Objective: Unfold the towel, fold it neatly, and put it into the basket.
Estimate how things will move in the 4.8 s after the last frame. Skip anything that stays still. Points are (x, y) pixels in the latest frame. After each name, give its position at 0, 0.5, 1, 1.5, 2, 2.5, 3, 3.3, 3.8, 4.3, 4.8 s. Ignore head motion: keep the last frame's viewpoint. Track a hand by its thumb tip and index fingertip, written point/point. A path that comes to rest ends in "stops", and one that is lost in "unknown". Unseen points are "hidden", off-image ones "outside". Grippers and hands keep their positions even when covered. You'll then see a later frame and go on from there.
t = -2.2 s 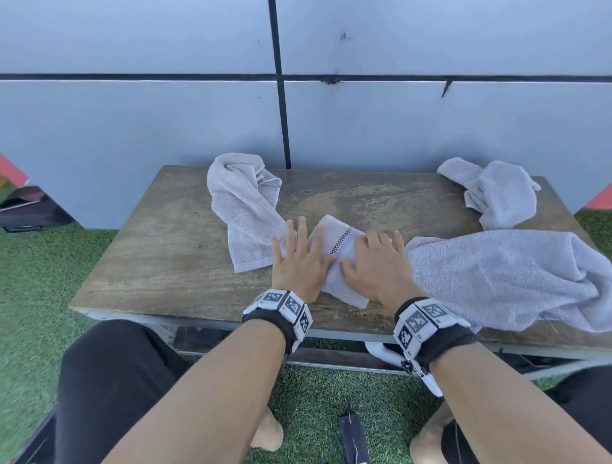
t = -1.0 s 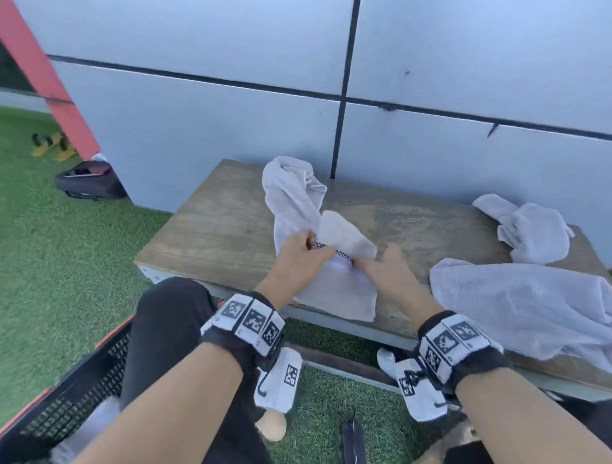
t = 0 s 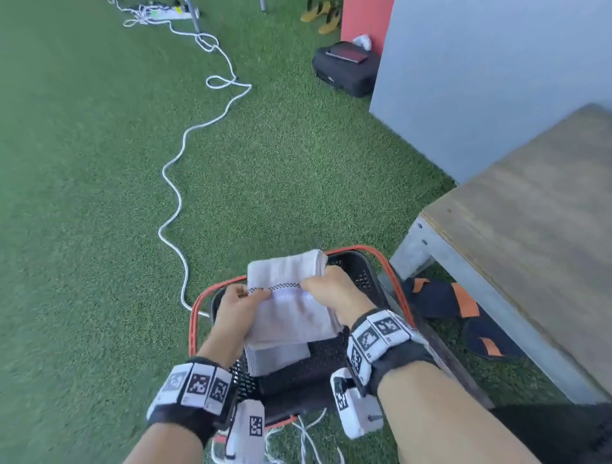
small folded white towel with checkered stripe: (287, 299) (320, 314) (323, 316) (331, 321) (331, 321) hidden hidden hidden hidden hidden hidden
left hand: (270, 291)/(259, 294) (309, 321)/(313, 318) (306, 323)/(306, 317) (347, 264)/(350, 266) outside outside outside unknown
right hand: (306, 285)/(306, 287) (342, 310)/(355, 287) (344, 314)/(356, 299) (350, 217)/(366, 231) outside outside outside unknown

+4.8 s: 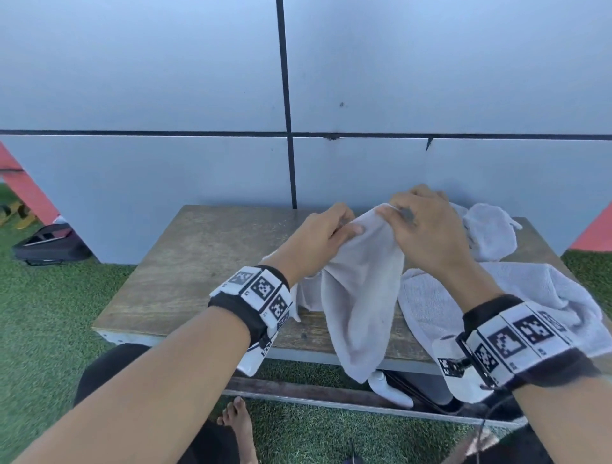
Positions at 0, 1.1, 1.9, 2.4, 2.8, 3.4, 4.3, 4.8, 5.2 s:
pale gray towel with checkered stripe: (361, 285) (349, 271) (353, 307) (356, 303) (360, 300) (360, 312) (345, 278) (321, 165) (321, 172)
left hand: (357, 223)/(345, 229) (279, 225)/(272, 236) (334, 235)/(332, 233) (330, 223)/(329, 235) (337, 237)/(323, 243) (293, 264)/(295, 271) (326, 245)/(309, 246) (261, 128)/(261, 133) (260, 126)/(264, 130)
right hand: (381, 206)/(390, 222) (392, 217)/(394, 208) (342, 244)/(342, 241) (332, 251)/(343, 218) (389, 237)/(367, 230) (409, 280)/(415, 291) (351, 239)/(354, 245) (378, 116)/(382, 127) (379, 131)/(376, 141)

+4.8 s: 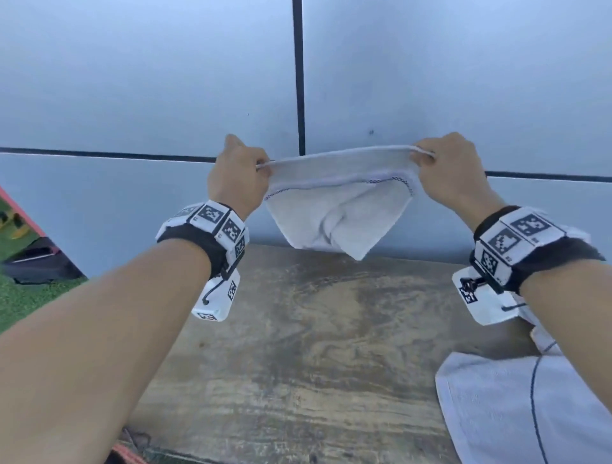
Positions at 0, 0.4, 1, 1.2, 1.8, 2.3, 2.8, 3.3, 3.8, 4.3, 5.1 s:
pale gray towel with checkered stripe: (339, 198) (338, 206) (331, 299) (331, 312) (344, 337) (339, 427) (322, 414) (331, 354) (331, 359) (339, 374) (347, 373)
left hand: (268, 166)/(268, 170) (266, 163)/(271, 167) (247, 330)/(252, 341) (241, 346)/(251, 351) (218, 314)/(218, 326) (204, 377)/(197, 393) (222, 329)/(209, 345) (253, 269)/(249, 275) (263, 277)/(261, 279) (362, 319)/(359, 303) (369, 297)/(378, 297)
right hand: (423, 155)/(428, 170) (424, 174)/(418, 186) (415, 335)/(404, 332) (424, 355)/(412, 353) (490, 346)/(474, 348) (477, 395)/(474, 423) (430, 338)/(424, 351) (400, 271)/(400, 279) (383, 285)/(387, 292) (368, 310)/(372, 302) (382, 300)/(381, 305)

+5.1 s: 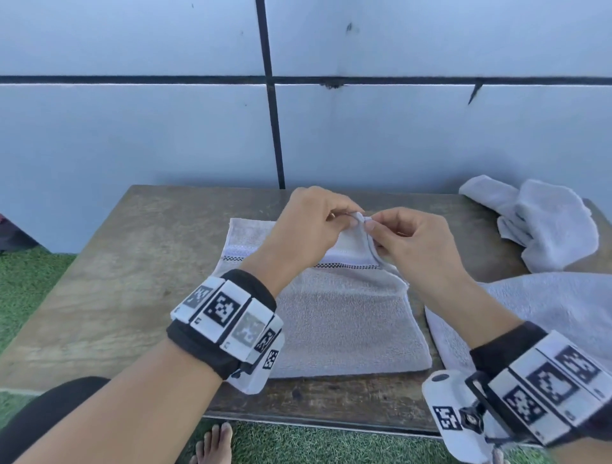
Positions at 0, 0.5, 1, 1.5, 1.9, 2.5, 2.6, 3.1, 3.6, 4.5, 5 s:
pale gray towel with checkered stripe: (330, 304) (334, 305) (336, 304) (335, 306) (336, 307) (335, 305) (335, 305) (335, 306) (346, 305) (337, 310) (334, 310)
left hand: (352, 220)/(362, 219) (366, 216)/(367, 217) (374, 217)/(375, 221) (373, 220)/(370, 225) (376, 225)/(370, 230) (375, 223)/(369, 229) (377, 222)/(368, 229) (375, 223)/(369, 229) (361, 239)/(341, 246) (255, 242)/(253, 250) (237, 235)/(237, 236)
right hand: (367, 222)/(366, 227) (383, 219)/(376, 218) (391, 220)/(382, 218) (389, 224)/(381, 222) (390, 228)/(382, 227) (385, 222)/(379, 225) (380, 221)/(378, 225) (379, 224)/(379, 225) (418, 208)/(417, 211) (488, 230)/(485, 240) (489, 227)/(482, 236)

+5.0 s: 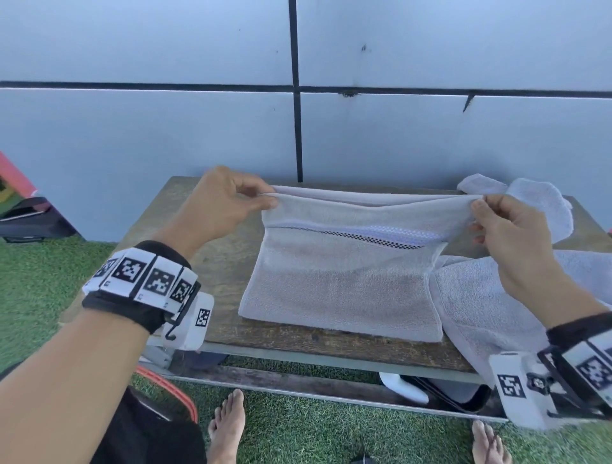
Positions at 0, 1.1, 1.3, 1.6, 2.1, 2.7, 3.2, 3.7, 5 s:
pale gray towel with checkered stripe: (348, 263) (322, 256) (319, 291) (320, 298) (328, 280) (328, 280) (330, 274) (330, 277) (332, 213)
left hand: (275, 200)/(275, 201) (232, 292)/(236, 285) (223, 340)/(229, 332) (218, 322)/(220, 321) (253, 237)/(250, 243) (259, 237)/(256, 243) (261, 230)/(256, 236) (262, 233)/(260, 239) (231, 217)/(231, 211)
right hand: (472, 200)/(466, 206) (435, 274)/(437, 285) (431, 300)/(426, 312) (427, 291)/(426, 302) (407, 238)/(409, 251) (403, 242)/(403, 250) (404, 235)/(406, 244) (402, 246)/(401, 247) (441, 223)/(435, 216)

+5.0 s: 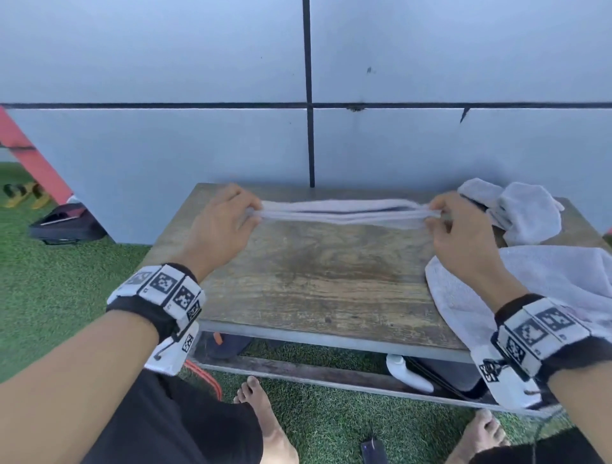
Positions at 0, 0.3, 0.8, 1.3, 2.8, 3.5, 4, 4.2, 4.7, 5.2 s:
pale gray towel with checkered stripe: (342, 212) (332, 272) (333, 273) (334, 276) (334, 276) (330, 269) (345, 284) (346, 285) (347, 287) (346, 280)
left hand: (257, 216)/(258, 211) (264, 294)/(253, 286) (255, 283)/(237, 294) (290, 263)/(283, 251) (299, 264)/(290, 242) (299, 266)/(280, 245) (303, 287)/(299, 291) (296, 315)/(312, 275) (300, 333)/(322, 281) (311, 314)/(325, 309)
right hand: (435, 220)/(431, 214) (419, 288)/(415, 286) (413, 276)/(427, 292) (384, 276)/(388, 267) (378, 269)/(389, 247) (341, 277)/(351, 277) (389, 294)/(360, 260) (400, 315)/(367, 279) (396, 357)/(366, 297) (372, 321)/(367, 320)

